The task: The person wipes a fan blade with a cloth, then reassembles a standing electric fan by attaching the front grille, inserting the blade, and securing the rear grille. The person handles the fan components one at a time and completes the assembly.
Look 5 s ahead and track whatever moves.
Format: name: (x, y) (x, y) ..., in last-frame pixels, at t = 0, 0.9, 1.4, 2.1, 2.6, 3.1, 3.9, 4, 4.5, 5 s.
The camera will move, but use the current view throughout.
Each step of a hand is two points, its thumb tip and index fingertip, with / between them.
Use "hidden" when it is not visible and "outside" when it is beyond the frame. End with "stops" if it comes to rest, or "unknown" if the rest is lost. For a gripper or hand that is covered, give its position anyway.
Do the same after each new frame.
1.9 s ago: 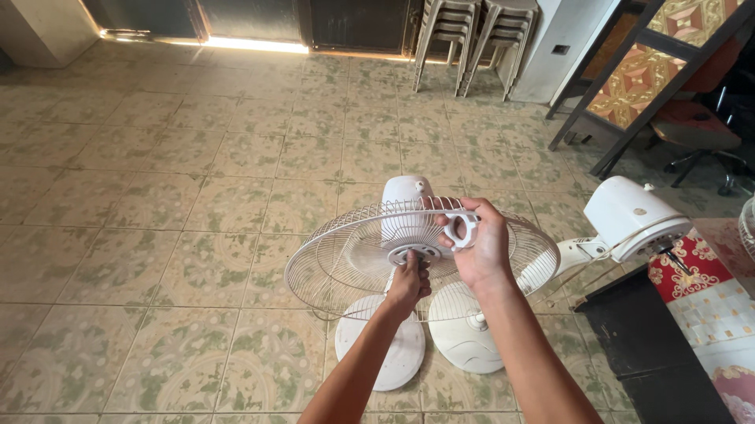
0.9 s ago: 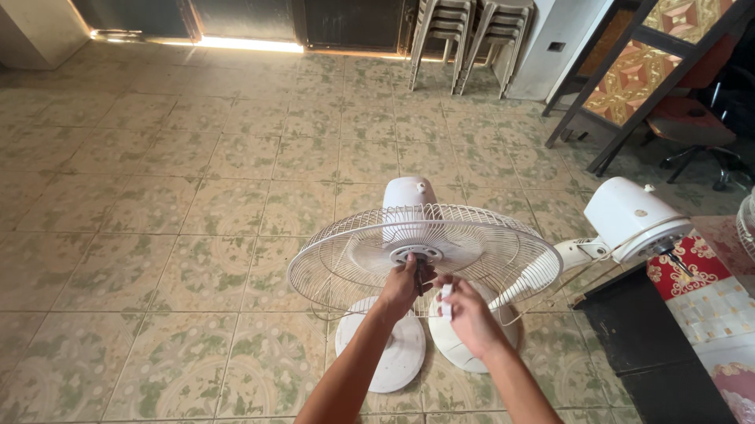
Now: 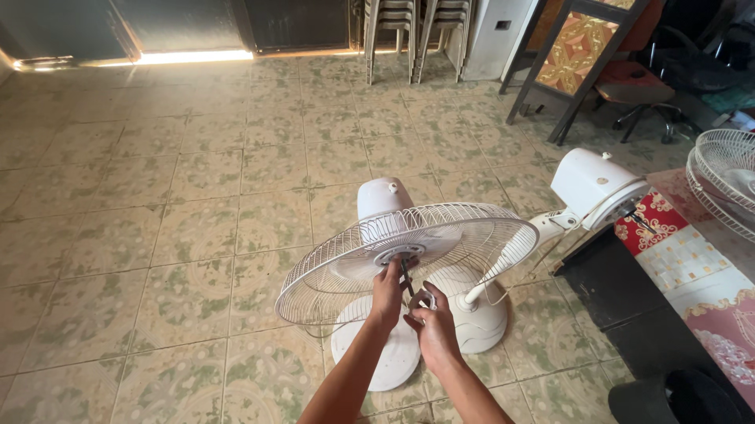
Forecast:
white plastic locking nut: (428, 302) (403, 266) (403, 268) (403, 260) stops
left hand: (395, 257)/(409, 257) (389, 258)/(402, 256) (379, 260)/(398, 257) (386, 255)/(403, 252) stops
right hand: (417, 314)/(426, 286) (388, 270)/(411, 265) (393, 264)/(418, 261) (393, 262)/(414, 257) (391, 265)/(413, 257) (390, 264)/(411, 259) (390, 270)/(410, 257) (389, 268)/(410, 257) (397, 272)/(405, 261) (386, 270)/(418, 257)

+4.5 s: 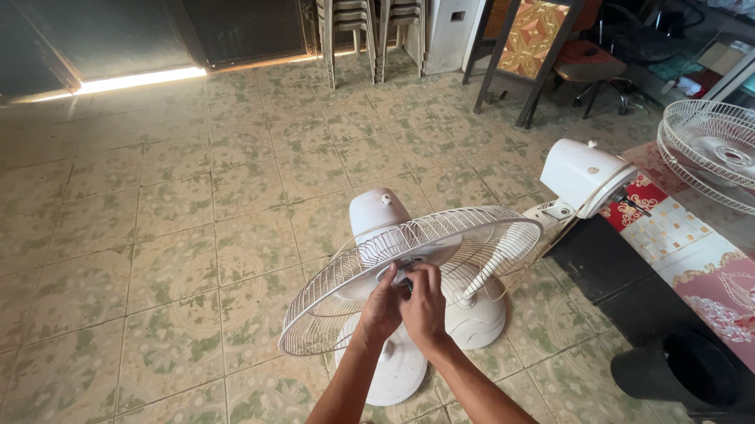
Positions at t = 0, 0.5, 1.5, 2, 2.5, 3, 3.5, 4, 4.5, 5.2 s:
right hand: (401, 287)/(409, 274) (391, 287)/(422, 268) (395, 280)/(418, 273) (415, 264)/(408, 278) (415, 260)/(401, 285) (425, 263)/(412, 290) (398, 292)/(422, 275) (398, 296)/(429, 272) (398, 296)/(427, 266) (405, 293)/(428, 268)

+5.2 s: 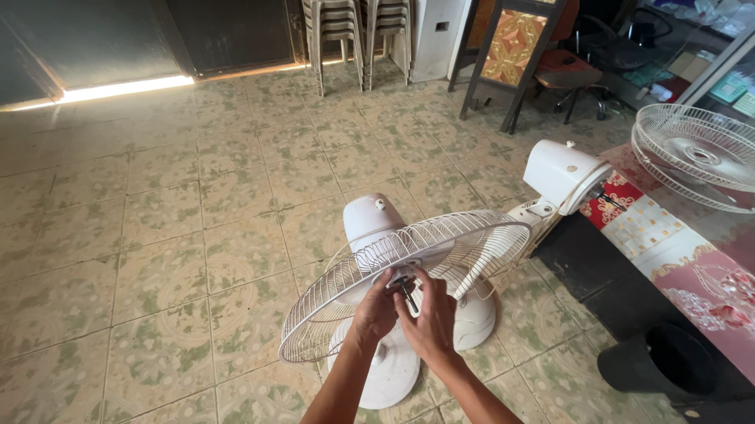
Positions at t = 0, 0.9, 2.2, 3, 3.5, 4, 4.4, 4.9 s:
white plastic locking nut: (401, 278) (401, 281) (397, 281) (397, 286) (392, 295) (392, 293) (394, 294) (402, 304)
white wire rear fan grille: (402, 270) (403, 273) (401, 275) (400, 278) (393, 290) stops
left hand: (386, 270)/(405, 271) (390, 277)/(407, 276) (388, 286)/(406, 281) (395, 287)/(392, 295) (393, 296)/(387, 297) (399, 292)/(384, 297) (403, 288)/(387, 301) (406, 302)/(384, 299)
right hand: (397, 296)/(419, 271) (390, 300)/(419, 272) (404, 275)/(411, 283) (405, 276)/(410, 286) (404, 288)/(399, 285) (407, 286)/(398, 295) (412, 283)/(401, 300) (417, 299)/(412, 286)

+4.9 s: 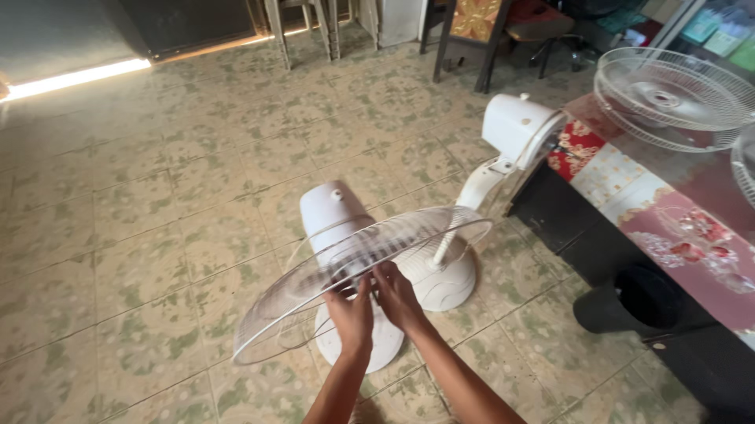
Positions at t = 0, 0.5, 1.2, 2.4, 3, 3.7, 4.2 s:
left hand: (366, 276)/(345, 275) (456, 279)/(432, 271) (754, 286)/(729, 267) outside outside (722, 199)/(705, 175) (706, 198)/(696, 194)
right hand: (377, 272)/(374, 259) (471, 264)/(463, 257) (751, 291)/(734, 279) outside outside outside (753, 218)/outside

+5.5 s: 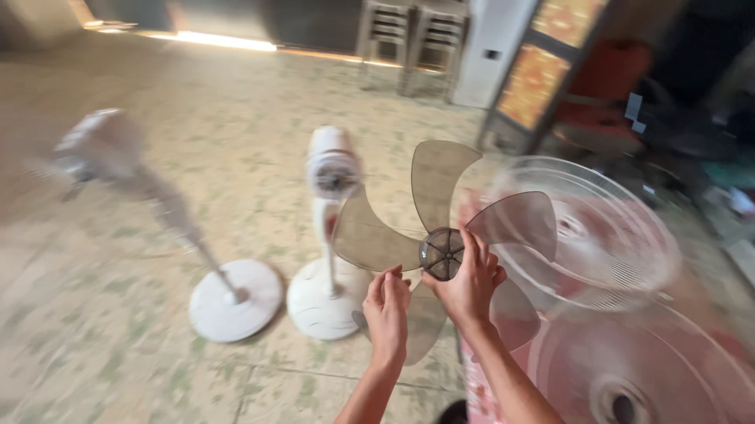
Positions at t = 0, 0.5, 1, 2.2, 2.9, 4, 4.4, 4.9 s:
translucent grey fan blade: (442, 253) (237, 264) (71, 298) (21, 253) outside (5, 209) (19, 201) (40, 196)
left hand: (391, 273)/(401, 268) (272, 287)/(218, 275) (132, 305)/(95, 293) (57, 278)/(37, 285) (45, 264)/(30, 267) (80, 242)/(61, 242) (87, 232)/(69, 236) (101, 237)/(80, 234)
right hand: (424, 276)/(465, 230) (264, 283)/(278, 229) (127, 310)/(121, 264) (122, 190)/(134, 190) (157, 210)/(168, 215) (158, 211)/(163, 214) (157, 207)/(160, 211) (147, 210)/(149, 214)

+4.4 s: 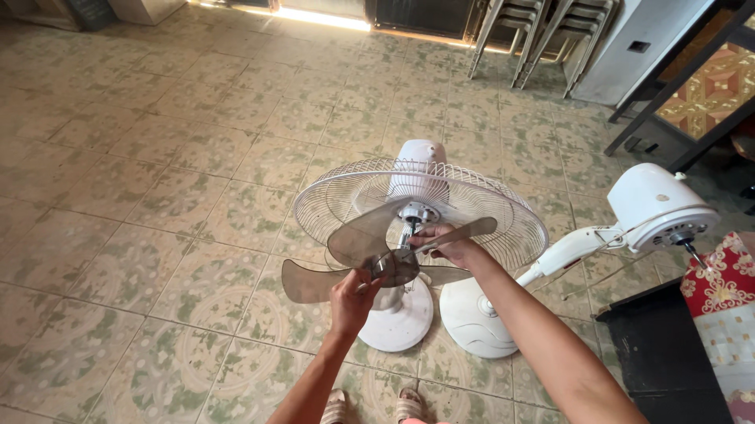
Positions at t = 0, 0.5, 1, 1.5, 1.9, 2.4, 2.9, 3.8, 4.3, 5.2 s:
translucent grey fan blade: (396, 267) (404, 265) (401, 269) (405, 270) (412, 268) (411, 265) (412, 267) (417, 264) (416, 256) (415, 240)
left hand: (381, 277)/(366, 281) (384, 279)/(368, 277) (372, 284)/(383, 272) (382, 283)/(388, 274) (385, 279)/(392, 262) (390, 281)/(389, 255) (387, 282)/(390, 256) (393, 278)/(395, 252) (399, 265)/(398, 246) (400, 248)/(395, 227)
right hand: (413, 240)/(411, 243) (412, 246)/(409, 249) (416, 249)/(413, 245) (463, 247)/(455, 254) (428, 242)/(429, 256) (410, 252)/(414, 263) (414, 255)/(416, 264) (417, 256)/(421, 262) (425, 240)/(426, 246) (423, 258)/(445, 233)

